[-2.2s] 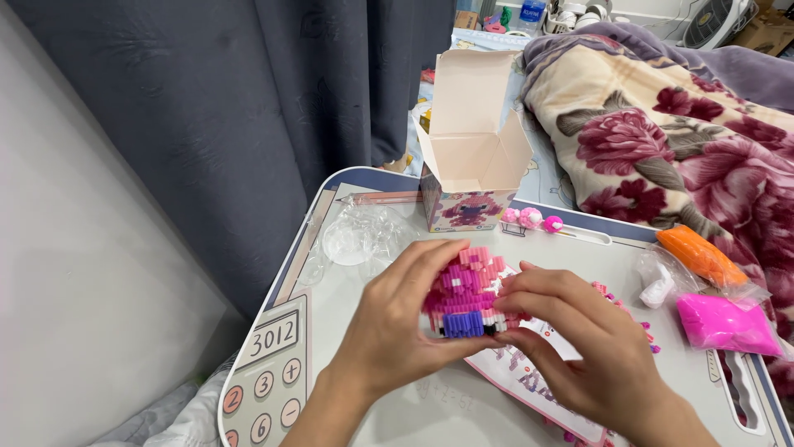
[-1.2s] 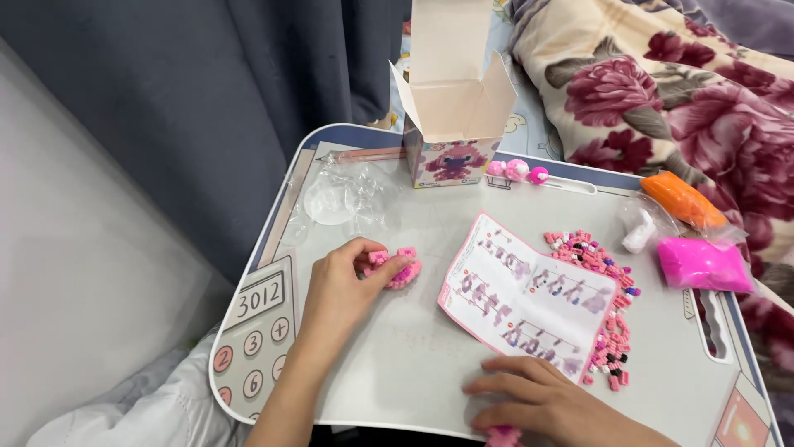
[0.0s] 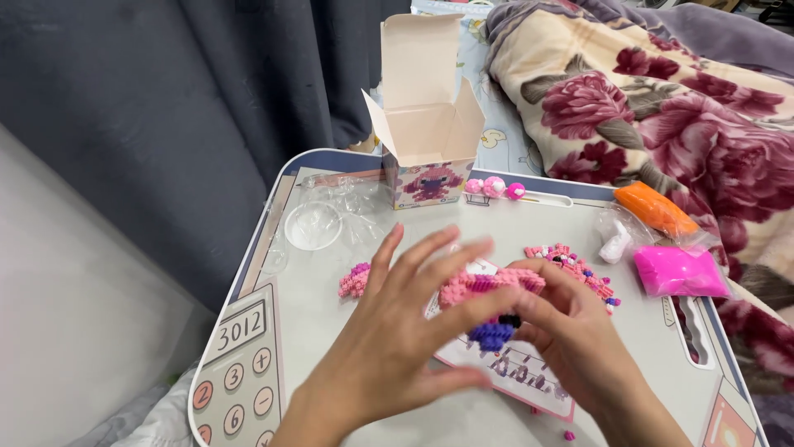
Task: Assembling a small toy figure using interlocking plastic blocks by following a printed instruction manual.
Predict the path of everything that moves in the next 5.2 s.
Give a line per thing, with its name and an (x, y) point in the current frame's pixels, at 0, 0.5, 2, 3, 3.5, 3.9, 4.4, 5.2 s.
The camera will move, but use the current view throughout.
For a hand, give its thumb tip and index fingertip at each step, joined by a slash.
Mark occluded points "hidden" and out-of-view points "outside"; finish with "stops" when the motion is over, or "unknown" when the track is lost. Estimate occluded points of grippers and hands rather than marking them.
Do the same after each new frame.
pink block figure head with ears and blue nose: (491, 305) (471, 332) (461, 300) (473, 293) (458, 314) (467, 283) (459, 274) (467, 286)
left hand: (490, 379)/(506, 291) (499, 365)/(491, 297) (450, 305)/(435, 307) (450, 286)/(433, 283) (458, 350)/(484, 291) (485, 308)/(477, 268) (473, 305)/(470, 248) (503, 314)/(473, 274)
right hand: (512, 300)/(503, 280) (507, 343)/(506, 315) (475, 310)/(461, 283) (481, 293)/(480, 283) (494, 320)/(471, 309) (500, 308)/(499, 260) (473, 294)/(468, 260) (487, 296)/(484, 281)

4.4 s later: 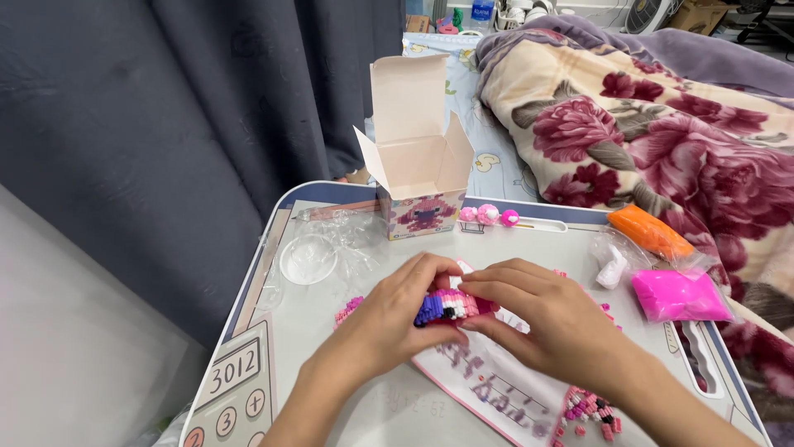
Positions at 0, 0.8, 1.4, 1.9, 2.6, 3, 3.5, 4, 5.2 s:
pink block figure head with ears and blue nose: (452, 307) (460, 319) (460, 305) (472, 318) (472, 338) (476, 340) (468, 331) (472, 335) (484, 348)
left hand: (467, 337)/(461, 278) (497, 347)/(465, 306) (486, 340)/(463, 292) (490, 354)/(479, 301) (514, 385)/(482, 324) (522, 383)/(481, 338) (513, 382)/(487, 313) (517, 384)/(499, 318) (504, 369)/(496, 327)
right hand: (466, 327)/(459, 291) (480, 329)/(477, 313) (478, 320)/(472, 287) (466, 330)/(464, 279) (476, 352)/(471, 297) (485, 357)/(481, 305) (475, 347)/(473, 286) (484, 351)/(478, 292) (486, 375)/(496, 334)

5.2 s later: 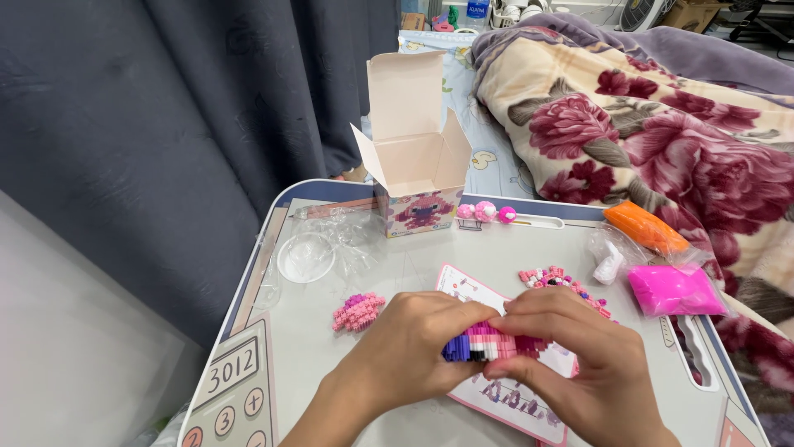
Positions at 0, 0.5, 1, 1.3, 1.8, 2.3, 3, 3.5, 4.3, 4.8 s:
pink block figure head with ears and blue nose: (484, 344) (483, 328) (487, 333) (483, 317) (463, 314) (439, 285) (440, 289) (424, 296) (456, 329) (485, 361)
left hand: (504, 365)/(496, 323) (503, 353)/(498, 312) (512, 362)/(503, 315) (514, 339)/(510, 311) (466, 267)/(492, 296) (416, 251)/(448, 257) (428, 288)/(394, 263) (442, 329)/(391, 257) (432, 327)/(431, 290) (447, 352)/(456, 328)
right hand: (486, 371)/(496, 330) (492, 373)/(504, 279) (515, 361)/(509, 295) (522, 323)/(503, 277) (523, 282)/(502, 257) (479, 308)/(472, 262) (466, 318)/(467, 271) (430, 338)/(421, 266) (453, 339)/(454, 294) (493, 366)/(474, 324)

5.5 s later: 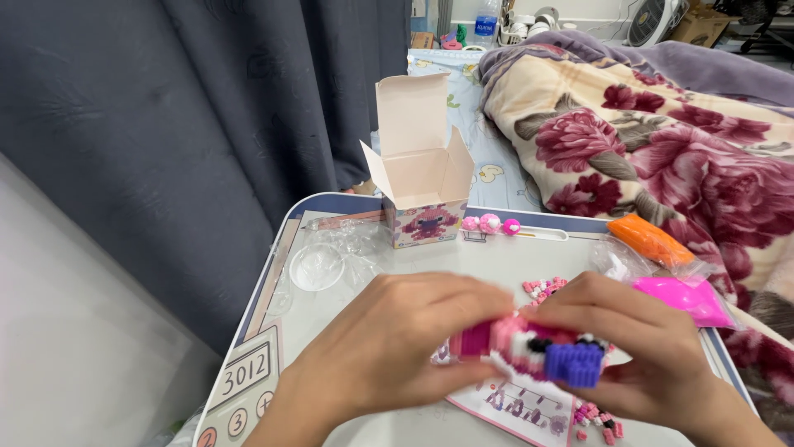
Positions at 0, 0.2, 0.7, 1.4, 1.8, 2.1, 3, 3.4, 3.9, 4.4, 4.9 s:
pink block figure head with ears and blue nose: (536, 348) (546, 338) (556, 332) (547, 333) (540, 330) (536, 314) (472, 281) (470, 267) (464, 267) (477, 263) (469, 269)
small pink block figure body: (356, 321) (356, 321) (356, 321) (356, 321) (356, 321) (356, 321) (356, 321) (363, 322) (420, 325) (424, 305) (427, 296)
left hand: (503, 369)/(506, 321) (498, 349)/(503, 302) (503, 341)/(503, 297) (509, 347)/(516, 287) (505, 361)/(496, 297) (504, 349)/(489, 259) (483, 289)/(472, 272) (381, 340)/(358, 303) (410, 299)/(436, 318) (437, 319)/(413, 256) (462, 325)/(409, 267)
right hand: (546, 372)/(528, 316) (553, 359)/(541, 307) (566, 358)/(560, 303) (561, 352)/(550, 297) (539, 357)/(540, 303) (534, 335)/(536, 291) (461, 320)/(486, 309) (496, 275)/(469, 248) (493, 264)/(454, 249) (503, 262)/(469, 248) (491, 273)/(467, 269)

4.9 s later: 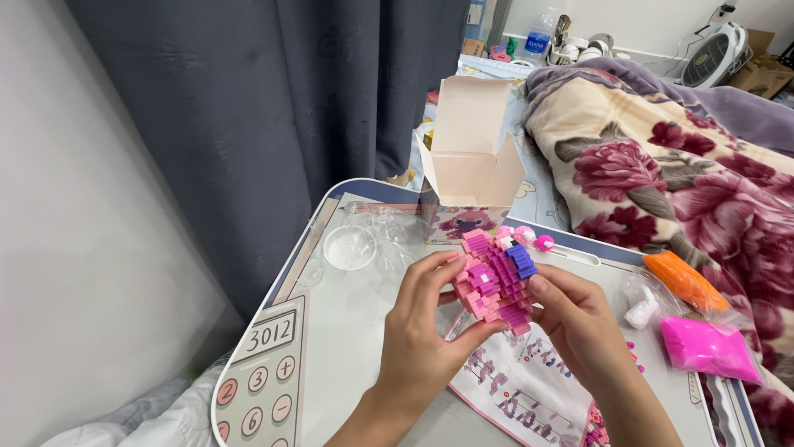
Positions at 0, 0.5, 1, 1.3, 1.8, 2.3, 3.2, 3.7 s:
pink block figure head with ears and blue nose: (509, 273) (507, 273) (503, 285) (500, 264) (471, 290) (468, 283) (417, 264) (369, 274)
small pink block figure body: (479, 287) (478, 285) (474, 295) (468, 277) (454, 326) (452, 323) (414, 299) (363, 302)
left hand: (505, 322)/(463, 257) (501, 323)/(474, 267) (494, 333)/(474, 278) (461, 302)/(428, 239) (459, 299)/(472, 273) (459, 285)/(461, 272) (402, 306)/(411, 228) (341, 270)/(364, 255)
right hand: (532, 280)/(506, 273) (528, 293)/(507, 285) (517, 304)/(498, 306) (511, 292)/(499, 267) (486, 305)/(468, 286) (474, 301)/(473, 264) (434, 280)/(430, 264) (385, 300)/(380, 277)

